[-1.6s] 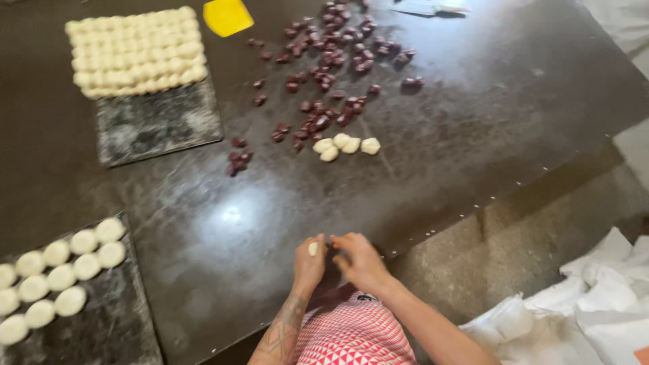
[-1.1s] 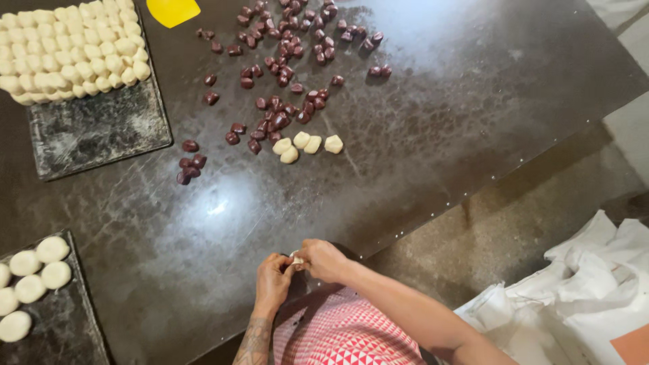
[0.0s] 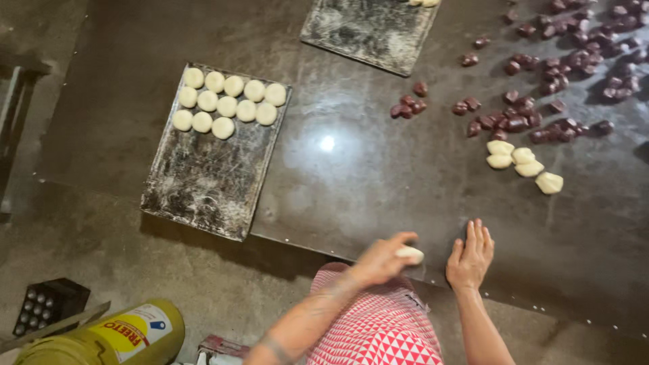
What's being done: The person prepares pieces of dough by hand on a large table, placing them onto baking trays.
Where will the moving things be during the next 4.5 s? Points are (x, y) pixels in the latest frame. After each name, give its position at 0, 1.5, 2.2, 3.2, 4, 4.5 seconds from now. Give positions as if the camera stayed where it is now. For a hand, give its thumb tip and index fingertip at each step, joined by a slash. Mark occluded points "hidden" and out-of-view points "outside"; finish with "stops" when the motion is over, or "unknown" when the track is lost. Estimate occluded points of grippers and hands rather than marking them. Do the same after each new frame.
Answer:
pale dough piece: (410, 254) (264, 125) stops
pale dough piece: (550, 182) (582, 187) (487, 199) (422, 219) (427, 241) (453, 238)
left hand: (412, 255)/(409, 241) (436, 194)/(426, 194) (495, 212)/(491, 206) (426, 233)/(435, 220) (436, 239)/(440, 239) (465, 241)/(465, 220)
right hand: (457, 241)/(470, 224) (581, 197)/(582, 184) (617, 184)/(633, 156) (430, 231)/(428, 222) (438, 243)/(442, 237) (459, 249)/(461, 238)

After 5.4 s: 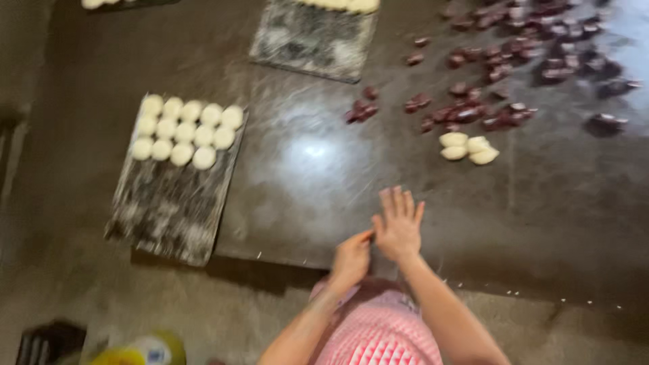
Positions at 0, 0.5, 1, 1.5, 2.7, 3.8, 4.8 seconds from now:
pale dough piece: (336, 221) (309, 218) (210, 153) stops
pale dough piece: (484, 156) (484, 156) (484, 156) (484, 156) (487, 179) (390, 211) (324, 217)
pale dough piece: (478, 145) (478, 145) (478, 145) (478, 145) (456, 154) stops
left hand: (365, 239)/(371, 229) (310, 222)/(308, 213) (208, 157)/(200, 148) (197, 162)/(187, 144) (462, 163)/(471, 159) (416, 216)/(400, 204) (335, 224)/(336, 210)
right hand: (378, 212)/(387, 187) (396, 219)/(405, 199) (393, 221)/(402, 202) (389, 219)/(396, 199) (505, 179)/(511, 167) (601, 127)/(602, 126) (319, 238)/(313, 211)

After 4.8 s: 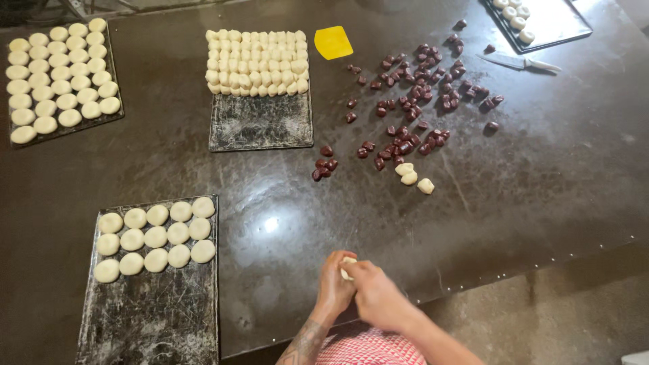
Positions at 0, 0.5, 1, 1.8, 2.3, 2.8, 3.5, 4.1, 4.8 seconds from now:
pale dough piece: (347, 268) (368, 267) (391, 268) (393, 280) (309, 300) (104, 298) (128, 276) stops
pale dough piece: (426, 186) (426, 186) (426, 186) (426, 186) (426, 186) (426, 186) (426, 186) (390, 210) (374, 267)
left hand: (359, 270)/(355, 257) (377, 261)/(376, 270) (388, 275)/(384, 269) (389, 278)/(383, 267) (310, 301)/(304, 294) (141, 291)/(100, 294) (199, 294)/(205, 292) (409, 208)/(401, 209) (400, 263)/(383, 252)
right hand: (357, 286)/(343, 263) (394, 279)/(388, 260) (396, 277)/(392, 266) (376, 250)/(369, 230) (389, 248)/(389, 227) (376, 251)/(380, 230) (402, 210)/(406, 195) (425, 216)/(413, 189) (494, 117)/(495, 107)

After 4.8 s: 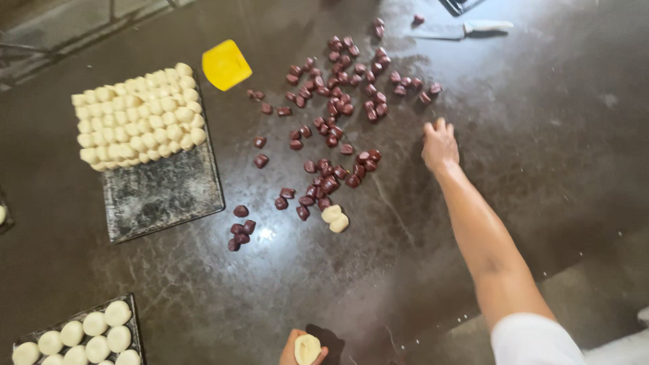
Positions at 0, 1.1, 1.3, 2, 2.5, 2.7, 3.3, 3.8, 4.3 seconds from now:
pale dough piece: (307, 349) outside (289, 364) (331, 343) outside outside outside outside outside
dark red filling chunk: (428, 138) (275, 350) (299, 350) hidden hidden hidden hidden hidden hidden
left hand: (332, 344)/(314, 330) outside/(272, 354) outside/(290, 362) (326, 352)/(324, 341) outside/(336, 359) (325, 363)/(325, 346) outside outside outside
right hand: (423, 140)/(422, 128) outside outside (332, 358)/(327, 342) (321, 334)/(320, 303) (317, 338)/(317, 304) (345, 321)/(344, 296) (342, 322)/(341, 297) (340, 304)/(337, 287)

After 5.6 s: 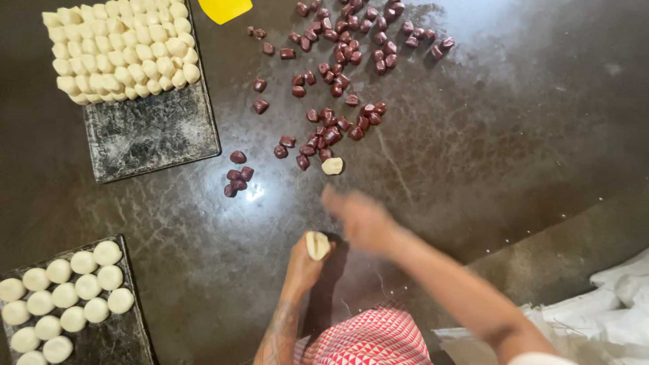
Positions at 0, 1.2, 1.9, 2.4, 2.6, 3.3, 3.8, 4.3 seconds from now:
pale dough piece: (317, 244) (283, 293) (274, 309) (313, 284) (320, 293) (333, 305) (333, 292) (196, 345)
left hand: (331, 246)/(324, 242) (293, 302)/(282, 291) (282, 317)/(276, 305) (326, 284)/(327, 291) (322, 287)/(319, 272) (322, 306)/(325, 297) (331, 295)/(325, 283) (194, 351)/(189, 342)
right hand: (351, 208)/(334, 195) (284, 308)/(277, 302) (272, 351)/(263, 325) (333, 322)/(330, 302) (332, 307)/(331, 297) (316, 287)/(310, 265) (333, 264)/(331, 244) (337, 252)/(336, 235)

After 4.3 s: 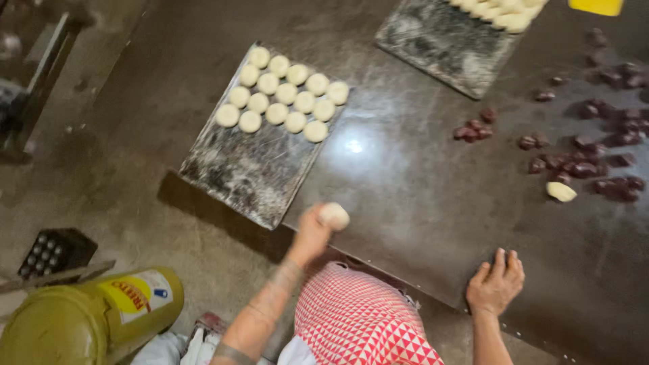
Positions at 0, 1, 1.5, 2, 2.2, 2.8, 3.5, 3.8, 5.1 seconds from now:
pale dough piece: (334, 216) (285, 136) stops
pale dough piece: (561, 192) (561, 192) (572, 206) (527, 238) (495, 238) (419, 251) (416, 245) (417, 242) (476, 289)
dark red filling chunk: (641, 204) (641, 204) (641, 204) (641, 204) (641, 204) outside (485, 233) (419, 242) hidden
left hand: (333, 219)/(333, 210) (361, 162)/(358, 154) (488, 260)/(483, 259) (528, 249)/(523, 237) (511, 249)/(503, 240) (435, 264)/(425, 255) (425, 256)/(420, 242) (427, 253)/(429, 240) (479, 293)/(483, 277)
right hand: (484, 265)/(499, 253) (502, 267)/(520, 254) (564, 225)/(573, 204) (537, 269)/(547, 243) (559, 259)/(562, 231) outside (427, 251)/(428, 243) (424, 255)/(424, 247) (482, 303)/(488, 288)

